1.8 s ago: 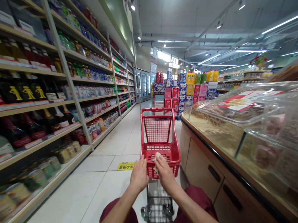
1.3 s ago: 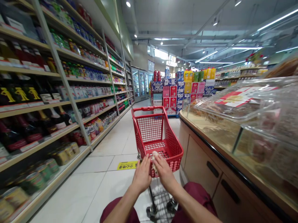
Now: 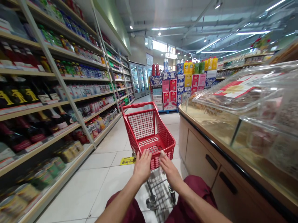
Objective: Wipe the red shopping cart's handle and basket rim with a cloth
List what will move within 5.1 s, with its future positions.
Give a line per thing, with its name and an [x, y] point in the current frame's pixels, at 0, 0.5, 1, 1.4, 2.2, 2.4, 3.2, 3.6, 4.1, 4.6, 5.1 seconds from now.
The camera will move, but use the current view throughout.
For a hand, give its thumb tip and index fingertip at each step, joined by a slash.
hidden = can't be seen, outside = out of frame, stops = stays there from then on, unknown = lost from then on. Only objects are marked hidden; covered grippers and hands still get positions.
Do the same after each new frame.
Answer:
white cloth: [162, 155] [174, 168] [181, 148] [179, 146] [168, 149] [153, 154] [158, 152] [160, 151] [169, 149] [157, 153] [165, 150]
left hand: [147, 167]/[150, 154] [153, 168]/[154, 153] [152, 172]/[153, 155] [151, 175]/[152, 156] [144, 176]/[149, 158] [144, 177]/[149, 159] [143, 174]/[148, 157] [143, 175]/[148, 157] [146, 175]/[149, 157] stops
right hand: [166, 168]/[159, 162] [177, 167]/[169, 161] [182, 159]/[176, 150] [181, 156]/[176, 147] [166, 154]/[160, 149] [162, 159]/[156, 153] [164, 159]/[159, 152] [164, 159]/[159, 152] [168, 157]/[163, 149] [163, 160]/[159, 152] [167, 158]/[161, 151]

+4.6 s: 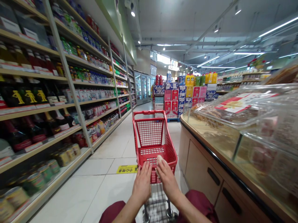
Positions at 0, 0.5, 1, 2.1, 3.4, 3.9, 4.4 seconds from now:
white cloth: [159, 161] [167, 159] [171, 157] [172, 157] [160, 161] [160, 160] [179, 156]
left hand: [147, 183]/[151, 165] [147, 183]/[151, 165] [143, 178]/[147, 162] [147, 182]/[151, 164] [147, 182]/[152, 165] unknown
right hand: [165, 169]/[161, 161] [169, 168]/[164, 160] [169, 166]/[165, 157] [169, 166]/[164, 158] [166, 168]/[160, 161] [165, 169]/[159, 163] [175, 165]/[170, 157]

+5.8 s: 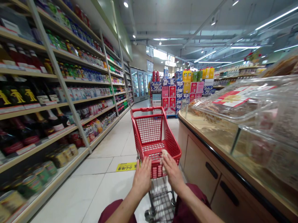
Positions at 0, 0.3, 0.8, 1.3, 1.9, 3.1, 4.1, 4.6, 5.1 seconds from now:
red shopping cart: [155, 144] [154, 144] [153, 146] [151, 147] [144, 152] [141, 157] [148, 159] [146, 159] [145, 159]
white cloth: [164, 155] [157, 157] [174, 152] [176, 151] [178, 154] [179, 153] [150, 155] [112, 157] [129, 156]
left hand: [149, 175]/[151, 160] [150, 175]/[151, 160] [149, 171]/[149, 158] [155, 167]/[156, 152] [136, 158]/[140, 145] [138, 168]/[140, 152] [138, 170]/[140, 153] [98, 165]/[101, 148] [115, 167]/[118, 150]
right hand: [167, 167]/[162, 159] [163, 167]/[157, 160] [176, 161]/[170, 152] [180, 157]/[173, 151] [183, 157]/[176, 151] [179, 157]/[173, 148] [160, 160]/[153, 150] [121, 160]/[114, 149] [139, 160]/[131, 152]

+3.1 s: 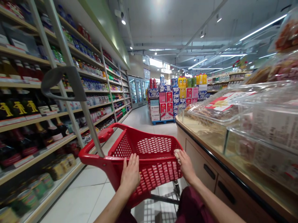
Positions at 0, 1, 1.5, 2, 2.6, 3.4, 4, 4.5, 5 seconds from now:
red shopping cart: [142, 161] [148, 162] [147, 163] [146, 163] [146, 162] stops
white cloth: [177, 155] [150, 159] [114, 162] [130, 161] [172, 155] [186, 153] [171, 155] [179, 154] [188, 157]
left hand: [140, 172]/[140, 157] [140, 174]/[141, 158] [102, 171]/[104, 155] [118, 172]/[121, 155] [133, 175]/[136, 158] [140, 175]/[140, 159] stops
right hand: [178, 160]/[172, 152] [160, 163]/[153, 154] [123, 165]/[116, 155] [140, 164]/[133, 157] [173, 160]/[165, 152] [184, 160]/[179, 152] [179, 161]/[173, 153] [182, 161]/[176, 153] [191, 169]/[184, 158]

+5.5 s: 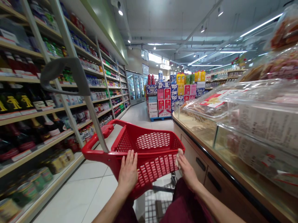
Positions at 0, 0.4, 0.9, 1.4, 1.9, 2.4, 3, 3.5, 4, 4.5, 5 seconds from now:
white cloth: [179, 157] [169, 163] [163, 174] [151, 171] [136, 162] [128, 171] [119, 179] [146, 163] [162, 170] [170, 175] [180, 158]
left hand: [136, 169]/[136, 155] [135, 170]/[136, 155] [134, 171]/[136, 156] [127, 172]/[130, 157] [113, 178]/[117, 161] [102, 187]/[103, 169] [99, 189]/[99, 170] [125, 181]/[128, 164] [141, 177]/[144, 161] [146, 176]/[150, 161] [148, 175]/[152, 161]
right hand: [184, 168]/[177, 159] [173, 171]/[166, 164] [165, 176]/[158, 169] [156, 178]/[149, 172] [142, 176]/[135, 170] [132, 181]/[122, 178] [125, 184]/[117, 179] [150, 177]/[143, 170] [164, 174]/[158, 167] [173, 175]/[167, 168] [184, 170]/[177, 161]

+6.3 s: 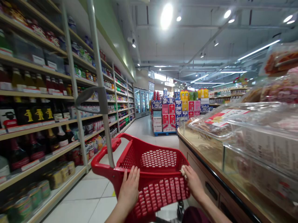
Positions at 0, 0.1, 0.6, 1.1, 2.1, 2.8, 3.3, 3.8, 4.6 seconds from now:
red shopping cart: [147, 175] [147, 174] [148, 175] [149, 177] [149, 179] [153, 181] [153, 178] [153, 176] [155, 176]
white cloth: [184, 172] [185, 172] [169, 173] [159, 174] [147, 174] [127, 137] [118, 147] [120, 161] [141, 175]
left hand: [137, 185]/[140, 170] [137, 185]/[140, 170] [138, 188]/[140, 171] [138, 189]/[140, 170] [110, 178]/[111, 163] [110, 182]/[114, 163] [113, 181]/[116, 162] [114, 181]/[117, 162] [114, 173]/[118, 162]
right hand: [185, 176]/[178, 168] [186, 176]/[179, 167] [177, 178]/[170, 168] [169, 179]/[161, 170] [152, 177]/[146, 167] [133, 145]/[126, 136] [126, 157]/[116, 153] [128, 175]/[119, 169] [147, 187]/[139, 179]

